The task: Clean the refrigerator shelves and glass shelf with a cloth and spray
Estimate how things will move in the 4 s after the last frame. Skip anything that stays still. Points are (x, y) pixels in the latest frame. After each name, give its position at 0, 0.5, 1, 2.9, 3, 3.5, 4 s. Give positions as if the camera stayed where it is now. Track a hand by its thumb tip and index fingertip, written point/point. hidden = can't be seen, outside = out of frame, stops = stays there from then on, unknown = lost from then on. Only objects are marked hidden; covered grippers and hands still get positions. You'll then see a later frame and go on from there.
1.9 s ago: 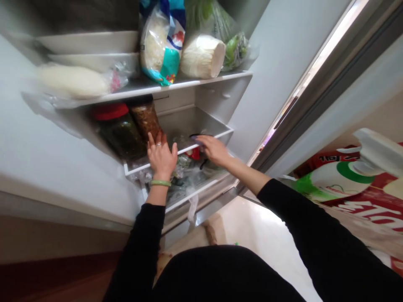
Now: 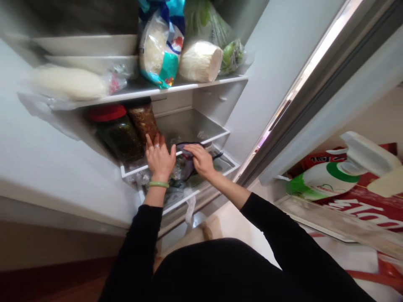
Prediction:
dark grey cleaning cloth: (188, 159) (217, 131) (193, 181) (249, 226) (231, 215) (190, 180) (237, 220)
left hand: (174, 146)/(165, 135) (175, 146)/(165, 135) (169, 144)/(161, 135) (177, 200)/(183, 193) (174, 202)/(179, 195) (163, 201)/(166, 192) (165, 200)/(166, 191)
right hand: (198, 155)/(187, 149) (221, 138)/(213, 132) (200, 177)/(190, 183) (239, 217)/(238, 217) (238, 202)/(232, 201) (196, 185)/(194, 185) (234, 214)/(233, 216)

